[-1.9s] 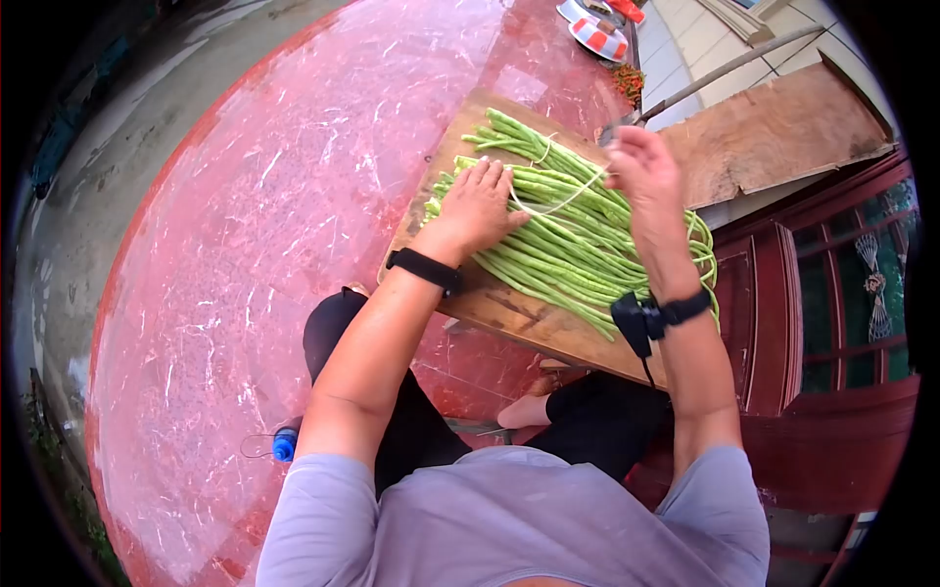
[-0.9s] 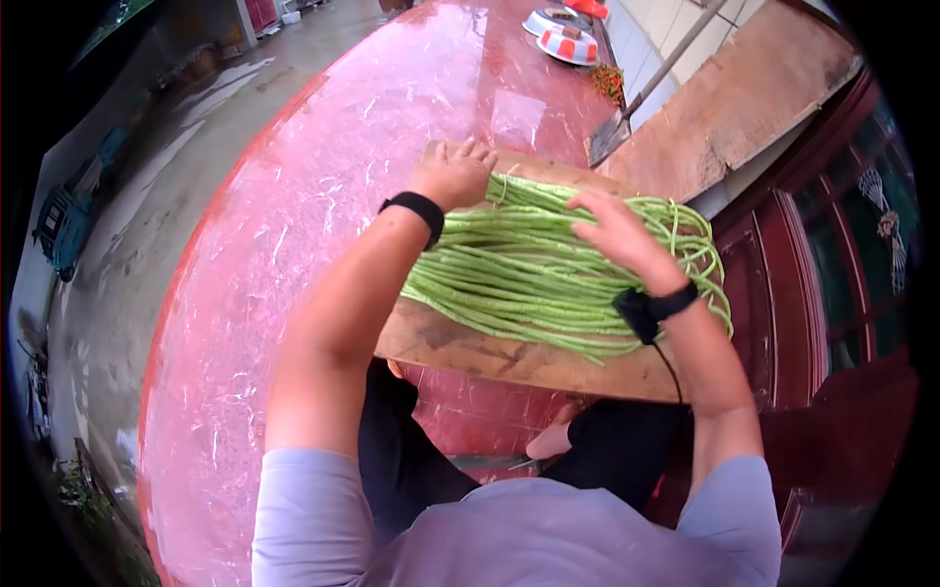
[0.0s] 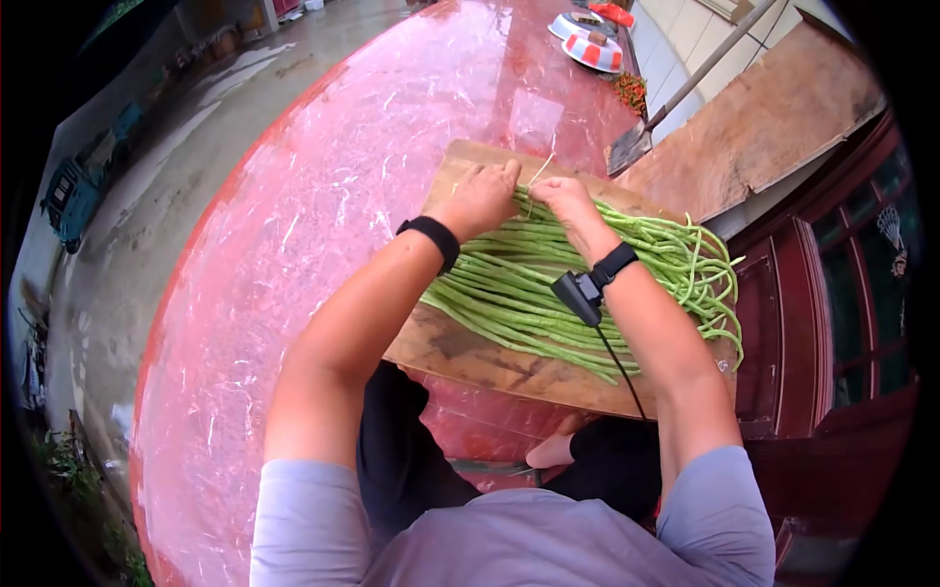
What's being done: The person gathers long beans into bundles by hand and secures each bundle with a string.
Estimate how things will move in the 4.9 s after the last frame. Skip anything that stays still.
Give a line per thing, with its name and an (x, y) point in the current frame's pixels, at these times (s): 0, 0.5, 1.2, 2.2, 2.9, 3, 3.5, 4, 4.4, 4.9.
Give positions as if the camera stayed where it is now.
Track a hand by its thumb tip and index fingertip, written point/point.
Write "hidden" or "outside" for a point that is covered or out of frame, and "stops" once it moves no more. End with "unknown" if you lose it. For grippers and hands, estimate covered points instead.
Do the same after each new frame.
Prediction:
pale straw tie: (535, 178) (537, 174) (765, 269) hidden hidden hidden hidden hidden hidden hidden
left hand: (516, 209)/(513, 187) (508, 212)/(517, 185) (504, 203)/(504, 168) (469, 337)/(474, 329) (425, 330)/(433, 320) (426, 331)/(432, 319) (429, 325)/(452, 327) (433, 327)/(448, 324) (433, 326)/(446, 321) (442, 323)/(475, 313)
right hand: (527, 189)/(529, 193) (527, 190)/(532, 199) (758, 304)/(759, 299) (648, 433)/(651, 424) (501, 350)/(505, 344) (503, 351)/(508, 347) (511, 365)/(518, 351) (509, 357)/(518, 344) (527, 358)/(540, 345) (532, 383)/(538, 368)

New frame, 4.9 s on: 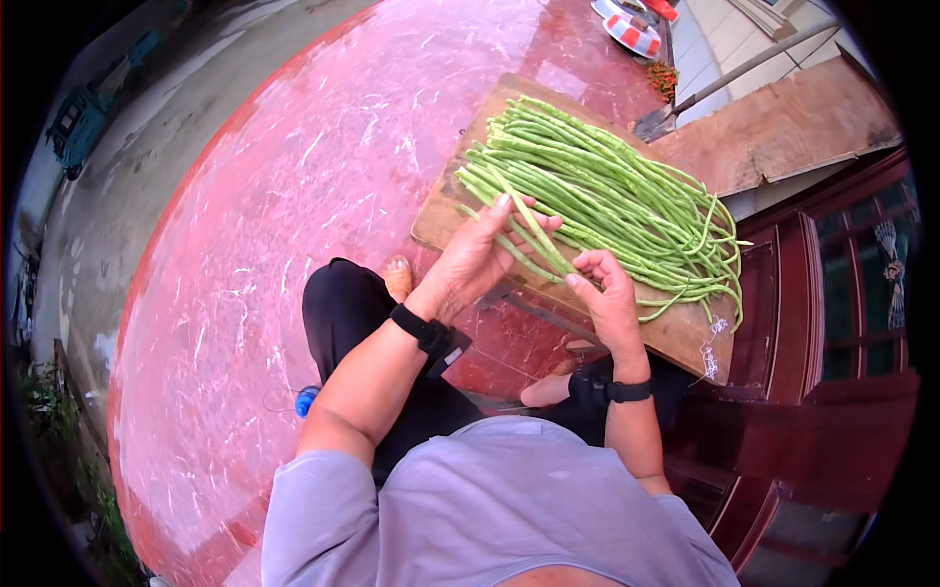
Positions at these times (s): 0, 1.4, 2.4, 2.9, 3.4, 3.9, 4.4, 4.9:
bunch of long green beans: (558, 271) (554, 283) (552, 274) (553, 288) (551, 287) (551, 279) (548, 284) (541, 283)
left hand: (504, 195)/(531, 197) (482, 205)/(510, 206) (473, 199)/(502, 195) (489, 213)/(508, 215) (488, 207)/(510, 209) (490, 206)/(514, 202) (482, 214)/(502, 230) (484, 215)/(502, 225)
right hand: (570, 277)/(577, 264) (574, 259)/(574, 239) (567, 265)/(564, 249) (563, 248)/(568, 234) (570, 253)/(565, 237) (569, 270)/(561, 255) (550, 240)/(554, 221) (534, 231)/(544, 217)

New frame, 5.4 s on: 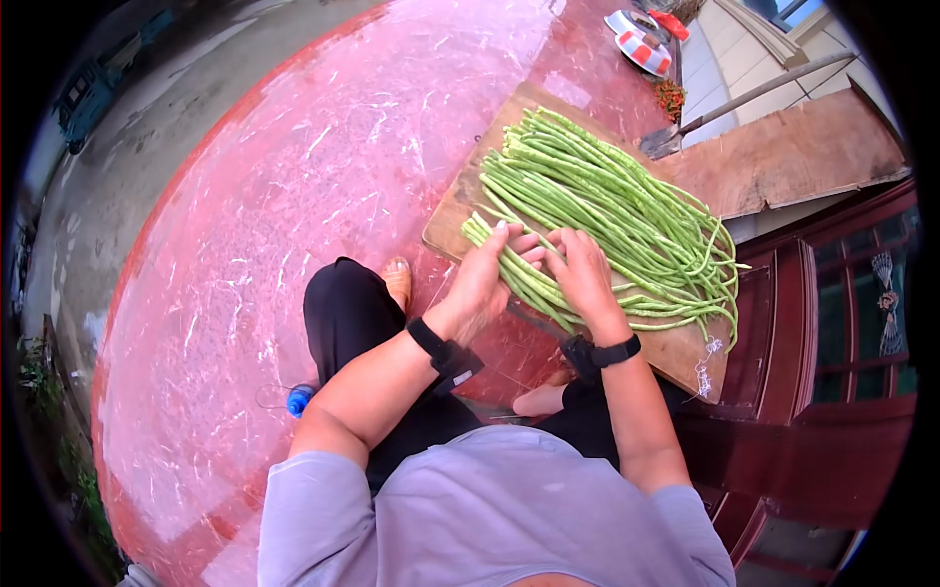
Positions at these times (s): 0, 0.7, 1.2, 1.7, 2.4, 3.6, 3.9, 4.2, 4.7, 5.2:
bunch of long green beans: (552, 296) (559, 291) (556, 284) (550, 281) (580, 285) (571, 284) (568, 285) (571, 282) (571, 274) (571, 283)
left hand: (501, 225)/(520, 230) (510, 219)/(524, 210) (508, 216)/(524, 209) (501, 212)/(514, 218) (523, 211)/(529, 221) (506, 213)/(524, 225) (510, 212)/(526, 225) (512, 205)/(535, 211) (525, 205)/(555, 212) (511, 210)/(524, 223)
right hand: (549, 254)/(555, 244) (568, 274)/(564, 266) (564, 265)/(562, 248) (540, 296)/(560, 241) (584, 299)/(588, 273) (593, 264)/(590, 247) (582, 254)/(586, 243) (608, 259)/(602, 244) (602, 272)/(595, 258) (595, 270)/(590, 255)

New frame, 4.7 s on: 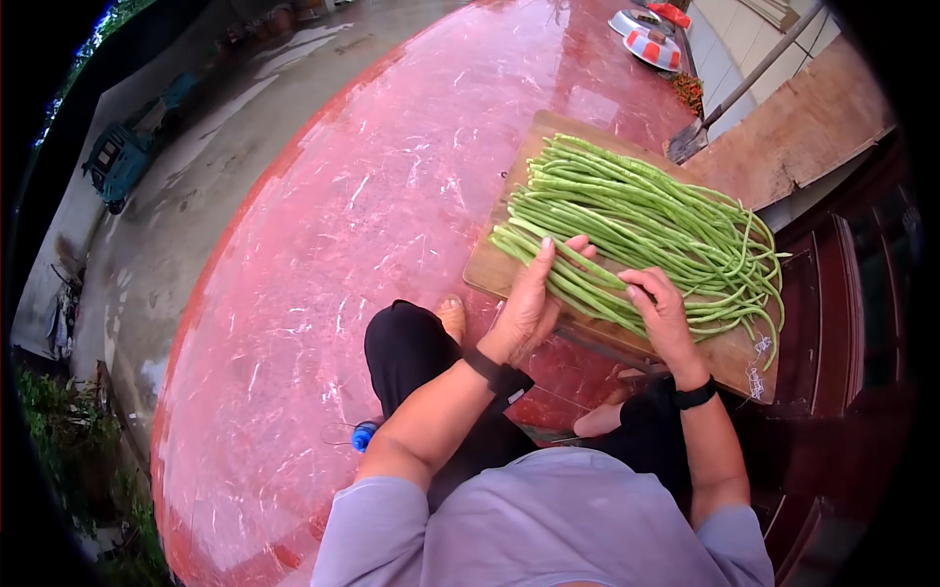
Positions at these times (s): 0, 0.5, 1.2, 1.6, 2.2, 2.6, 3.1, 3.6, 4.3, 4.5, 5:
left hand: (547, 237)/(579, 238) (539, 243)/(553, 253) (538, 248)/(554, 256) (540, 248)/(553, 252) (554, 247)/(558, 234) (558, 248)/(560, 237) (553, 245)/(570, 247) (546, 252)/(553, 251) (551, 249)/(554, 241) (556, 251)/(563, 241) (545, 245)/(551, 249)
right hand: (633, 290)/(624, 277) (626, 289)/(620, 274) (607, 269)/(609, 254) (614, 261)/(615, 248) (622, 274)/(617, 268) (623, 289)/(618, 281) (618, 296)/(614, 284) (609, 267)/(607, 247) (616, 274)/(616, 263) (611, 285)/(607, 274) (633, 293)/(644, 286)

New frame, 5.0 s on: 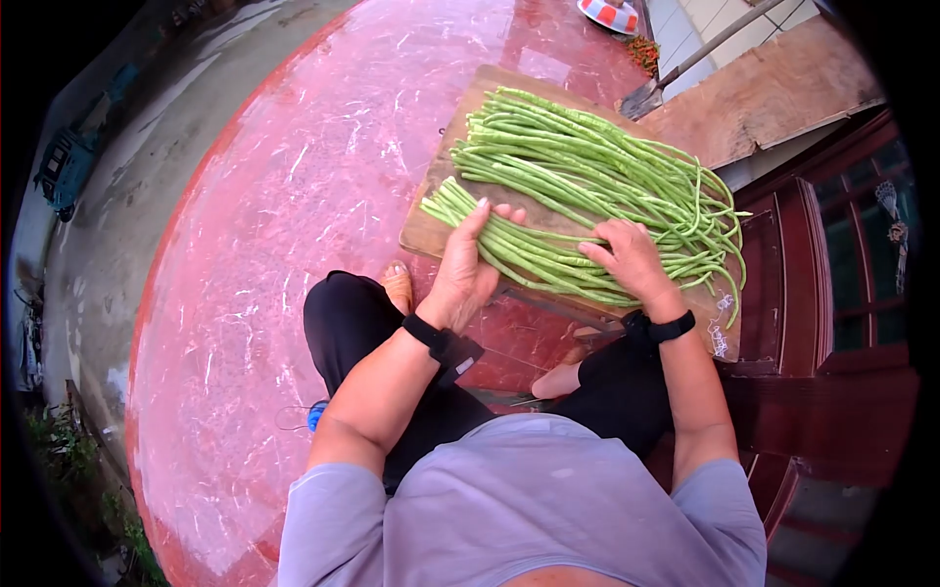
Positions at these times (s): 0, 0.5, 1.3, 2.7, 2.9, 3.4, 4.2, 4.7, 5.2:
bunch of long green beans: (558, 264) (564, 273) (560, 268) (572, 252) (569, 263) (552, 255) (543, 291) (549, 303) (551, 298)
thin white string: (721, 313) (721, 313) (721, 313) (721, 313) (721, 313) (721, 313) (727, 311) (747, 303) (612, 233)
left hand: (485, 201)/(492, 205) (489, 204)/(492, 213) (480, 189)/(492, 202) (469, 182)/(468, 190) (471, 184)/(467, 193) (462, 180)/(459, 185) (475, 163)/(466, 172) (551, 231)/(559, 228) (592, 252)/(596, 249)
right hand: (585, 249)/(596, 242) (625, 217)/(631, 218) (562, 287)/(561, 245) (733, 257)/(735, 243) (756, 273)/(768, 253) (738, 329)/(741, 340) (739, 292)/(735, 296) (761, 279)/(755, 272) (630, 227)/(622, 213)

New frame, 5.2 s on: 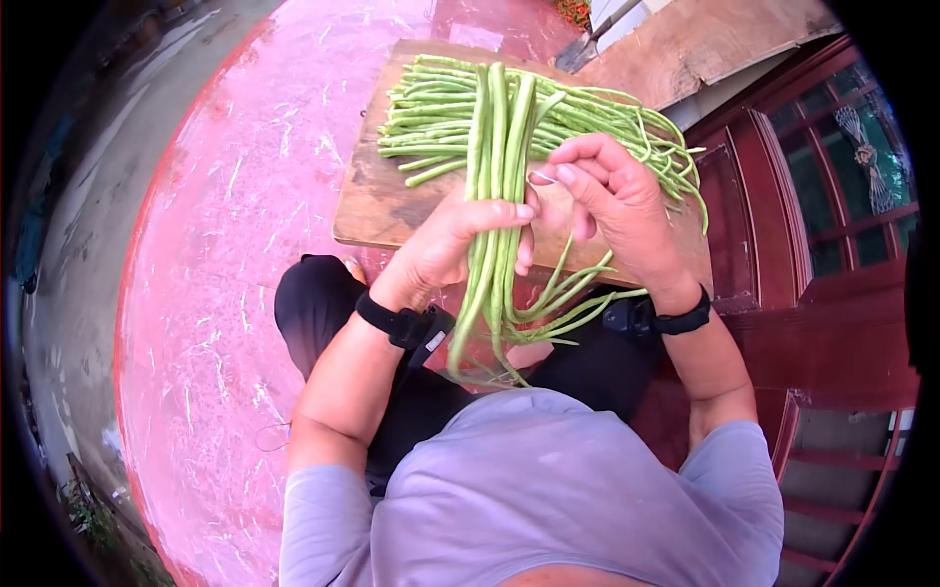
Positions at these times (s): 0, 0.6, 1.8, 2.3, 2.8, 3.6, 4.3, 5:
bunch of long green beans: (492, 264) (472, 262) (470, 280) (490, 331) (490, 291) (489, 273) (527, 261) (682, 50)
thin white string: (543, 178) (521, 204) (551, 213) (573, 282) (544, 227) (511, 232) (468, 154) outside
left hand: (528, 206)/(535, 202) (509, 209)/(516, 208) (522, 233)/(519, 227) (537, 348)/(577, 319) (540, 240)/(541, 211) (476, 176)/(495, 194) (500, 154)/(498, 172) outside
right hand: (568, 171)/(557, 158) (532, 235)/(516, 200) (584, 238)/(583, 254) (561, 223)/(566, 225) (566, 269)/(557, 280) (543, 275)/(535, 274) (533, 330)/(498, 298) (743, 108)/(717, 63)

